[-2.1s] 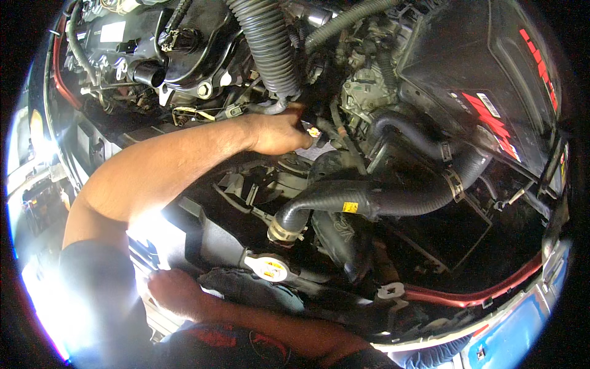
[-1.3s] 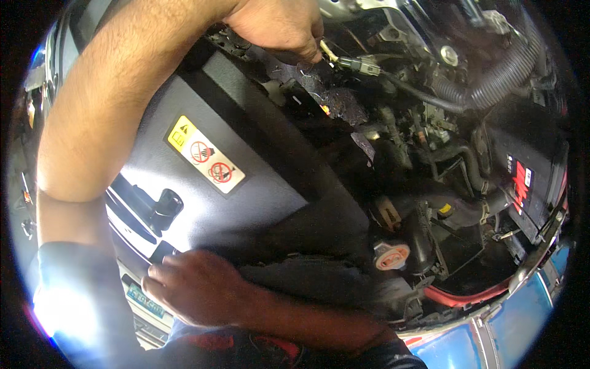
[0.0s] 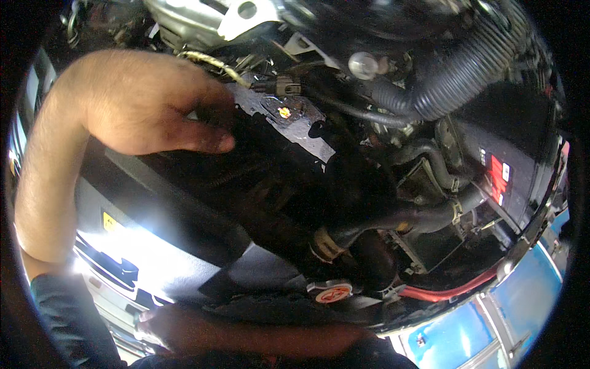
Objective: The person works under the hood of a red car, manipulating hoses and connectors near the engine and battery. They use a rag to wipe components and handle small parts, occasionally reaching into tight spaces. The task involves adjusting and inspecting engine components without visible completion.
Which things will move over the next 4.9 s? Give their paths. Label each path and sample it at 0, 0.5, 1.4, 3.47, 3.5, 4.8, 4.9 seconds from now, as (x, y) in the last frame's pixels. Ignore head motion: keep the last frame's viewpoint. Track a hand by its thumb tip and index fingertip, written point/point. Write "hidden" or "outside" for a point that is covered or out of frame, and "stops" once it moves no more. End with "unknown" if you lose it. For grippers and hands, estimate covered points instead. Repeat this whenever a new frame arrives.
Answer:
black radiator hose with yellow label: (426, 220) (426, 220) (432, 227) (439, 130) (445, 130) (459, 142) (458, 140)
thin black tape strip: (406, 220) (406, 220) (406, 220) (406, 220) (406, 220) (418, 176) (418, 174)
left hand: (223, 145)/(212, 128) (220, 144)/(204, 130) (401, 254)/(406, 209) (515, 72)/(483, 72) (521, 82)/(485, 74) (404, 183)/(438, 174) (405, 179)/(436, 172)
right hand: (164, 349)/(142, 329) (160, 352)/(144, 333) (119, 301)/(119, 294) (126, 299)/(126, 292) (125, 298)/(126, 291) (99, 287)/(101, 279) (100, 287)/(102, 279)

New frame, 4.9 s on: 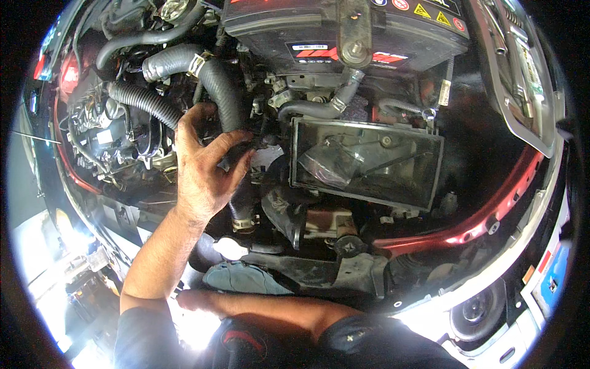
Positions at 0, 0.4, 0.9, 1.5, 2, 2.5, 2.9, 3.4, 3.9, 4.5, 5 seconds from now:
thin black tape strip: (240, 148) (242, 147) (248, 146) (235, 153) (256, 140) (245, 161) (221, 161) (212, 154) (224, 148) (253, 147) (203, 192)
left hand: (243, 156)/(242, 136) (244, 152)/(244, 138) (239, 154)/(238, 141) (224, 165)/(223, 142) (249, 157)/(252, 143) (237, 174)/(241, 161) (188, 169)/(198, 166) (168, 166)/(173, 157) (201, 165)/(205, 146) (252, 143)/(260, 134) (224, 177)/(221, 164)
right hand: (184, 315)/(186, 311) (180, 314)/(183, 310) (179, 314)/(183, 309) (182, 316)/(186, 313) (181, 314)/(185, 311) (181, 316)/(184, 313) (184, 317)/(185, 313) (188, 319)/(189, 316) (190, 304)/(190, 302) (186, 309)/(191, 308) (183, 310)/(184, 307)

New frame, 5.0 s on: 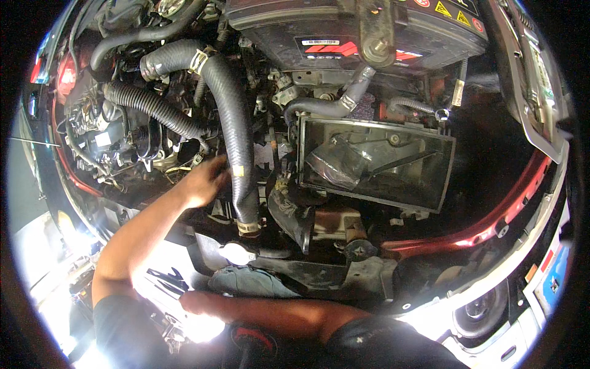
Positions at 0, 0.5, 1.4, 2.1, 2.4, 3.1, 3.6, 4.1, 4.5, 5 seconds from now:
thin black tape strip: (206, 195) (150, 258) outside outside outside outside outside outside outside outside
left hand: (227, 176)/(224, 163) (156, 274)/(149, 262) outside outside outside outside/(184, 366) outside outside (157, 367)/(168, 364) outside
right hand: (188, 310)/(189, 308) (188, 305)/(185, 300) outside outside outside outside outside outside outside outside

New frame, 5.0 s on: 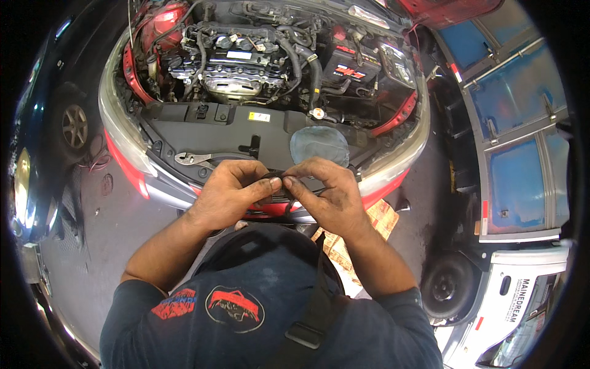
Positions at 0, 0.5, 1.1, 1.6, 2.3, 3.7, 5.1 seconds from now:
black radiator hose with yellow label: (316, 75) (316, 75) (316, 75) (316, 75) (307, 90) (330, 107) (330, 107)
thin black tape strip: (281, 180) (268, 190) (304, 190) (372, 137) (392, 136) (293, 86) (301, 89)
left hand: (278, 182)/(276, 189) (263, 191)/(262, 200) (290, 180)/(290, 192) (315, 111)/(315, 113) (320, 66)/(300, 65) (296, 110)/(290, 109) (289, 88)/(294, 93)
right hand: (289, 185)/(289, 172) (274, 189)/(274, 190) (319, 196)/(313, 193) (378, 141)/(376, 142) (394, 140)/(392, 141) (299, 88)/(298, 89) (312, 87)/(312, 89)

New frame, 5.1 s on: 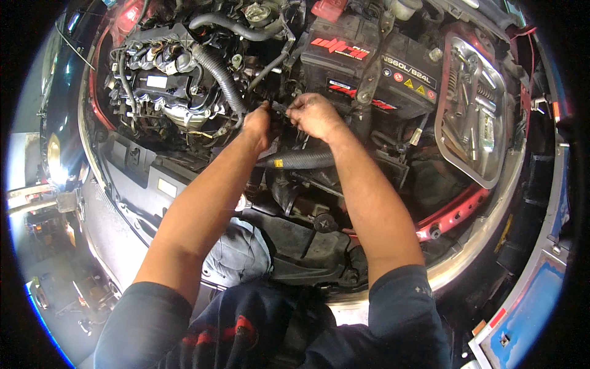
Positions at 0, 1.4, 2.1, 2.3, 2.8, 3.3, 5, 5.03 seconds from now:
left hand: (265, 102)/(278, 107) (259, 101)/(267, 102) (274, 104)/(271, 111) (271, 100)/(270, 109) (259, 88)/(268, 93) (255, 96)/(267, 100) (232, 155)/(229, 143) (223, 158)/(221, 146)
right hand: (287, 114)/(290, 115) (270, 89)/(278, 83) (272, 89)/(279, 81) (268, 89)/(278, 80) (260, 87)/(266, 80) (265, 86)/(268, 78) (264, 128)/(264, 122) (264, 127)/(263, 120)

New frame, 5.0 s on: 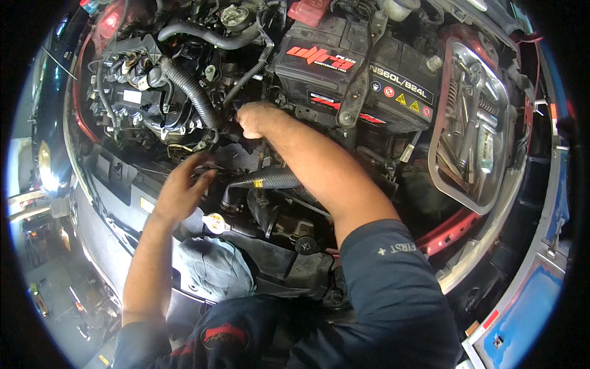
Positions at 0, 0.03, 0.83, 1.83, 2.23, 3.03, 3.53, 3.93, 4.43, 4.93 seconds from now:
left hand: (210, 171)/(208, 156) (201, 174)/(200, 160) (141, 193)/(137, 183) stops
right hand: (246, 135)/(246, 129) (246, 135)/(245, 127) (236, 114)/(251, 97) (248, 99)/(254, 83) (251, 87)/(249, 86) (240, 86)/(243, 87) (240, 83)/(245, 83) (239, 89)/(249, 88) (240, 90)/(252, 80) (235, 98)/(240, 89)

